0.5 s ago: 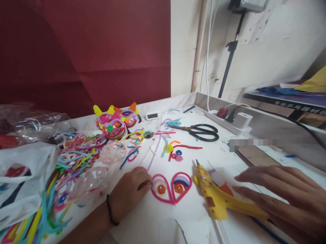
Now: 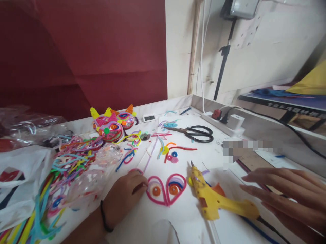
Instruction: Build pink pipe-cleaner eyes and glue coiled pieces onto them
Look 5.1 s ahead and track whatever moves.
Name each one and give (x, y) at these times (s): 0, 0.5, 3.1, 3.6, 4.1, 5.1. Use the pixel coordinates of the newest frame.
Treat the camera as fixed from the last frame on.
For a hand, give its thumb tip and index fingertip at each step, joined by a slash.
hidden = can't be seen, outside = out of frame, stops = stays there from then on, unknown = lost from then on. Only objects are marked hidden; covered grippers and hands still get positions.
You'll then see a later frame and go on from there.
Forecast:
dark blue pipe cleaner: (124, 159) (124, 159) (113, 148) (112, 147) (117, 155) (112, 153)
left hand: (145, 186)/(148, 190) (137, 188)/(142, 186) (114, 150)/(112, 152) (111, 151)/(111, 150) (117, 157)/(118, 157) (112, 160)/(113, 161)

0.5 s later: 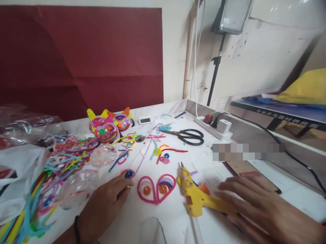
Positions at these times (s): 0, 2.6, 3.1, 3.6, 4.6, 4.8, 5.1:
dark blue pipe cleaner: (117, 161) (108, 148) (106, 148) (111, 155) (107, 153) (102, 152) (102, 151)
left hand: (129, 188)/(134, 186) (108, 150)/(107, 153) (105, 151)/(106, 150) (111, 158)/(112, 157) (106, 160)/(107, 161) (102, 159)/(102, 156) (102, 159)/(100, 160)

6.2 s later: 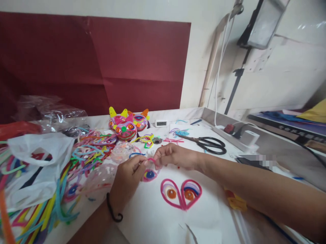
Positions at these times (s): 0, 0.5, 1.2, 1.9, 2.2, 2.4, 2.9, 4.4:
short pink pipe cleaner: (151, 160) (156, 165) (157, 170) (159, 172) (165, 175) (169, 177) (168, 178) (209, 153)
left hand: (148, 161)/(149, 166) (155, 169)/(155, 170) (154, 171)/(156, 177) (158, 174)/(159, 180) (162, 176)/(164, 181) (160, 179)/(163, 181) (167, 178)/(167, 185) (159, 180)/(163, 179)
right hand: (159, 165)/(156, 165) (162, 170)/(160, 170) (165, 170)/(159, 173) (168, 174)/(163, 176) (173, 176)/(173, 179) (179, 179)/(178, 180) (177, 181)/(175, 181) (213, 156)/(218, 158)

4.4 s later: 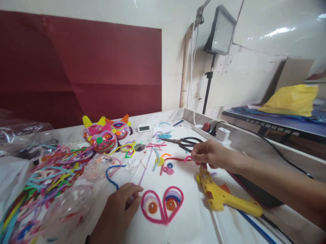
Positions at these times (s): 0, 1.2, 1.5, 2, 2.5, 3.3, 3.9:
short pink pipe cleaner: (187, 158) (175, 176) (171, 179) (165, 181) (166, 179) (171, 175) (187, 190)
right hand: (191, 161)/(195, 162) (180, 177)/(182, 177) (177, 180)/(173, 180) (170, 184)/(166, 183) (173, 182)/(166, 182) (181, 178)/(170, 176) (189, 187)/(186, 192)

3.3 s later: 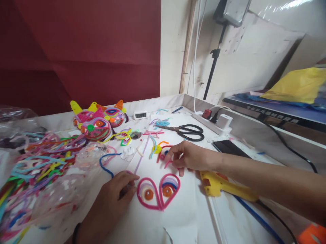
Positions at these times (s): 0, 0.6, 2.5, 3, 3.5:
short pink pipe cleaner: (168, 163) (183, 178) hidden hidden hidden
left hand: (134, 185)/(140, 181) (137, 184)/(140, 179) (135, 192)/(135, 185) unknown
right hand: (177, 166)/(166, 165) (186, 175)/(183, 180) (195, 209)/(172, 187) (200, 207)/(171, 183) (195, 211)/(172, 196)

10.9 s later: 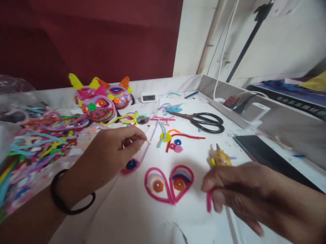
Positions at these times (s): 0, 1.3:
short pink pipe cleaner: (209, 201) (138, 146)
left hand: (142, 142)/(144, 144) (97, 134)/(107, 136)
right hand: (204, 192)/(202, 200) (178, 135)/(182, 135)

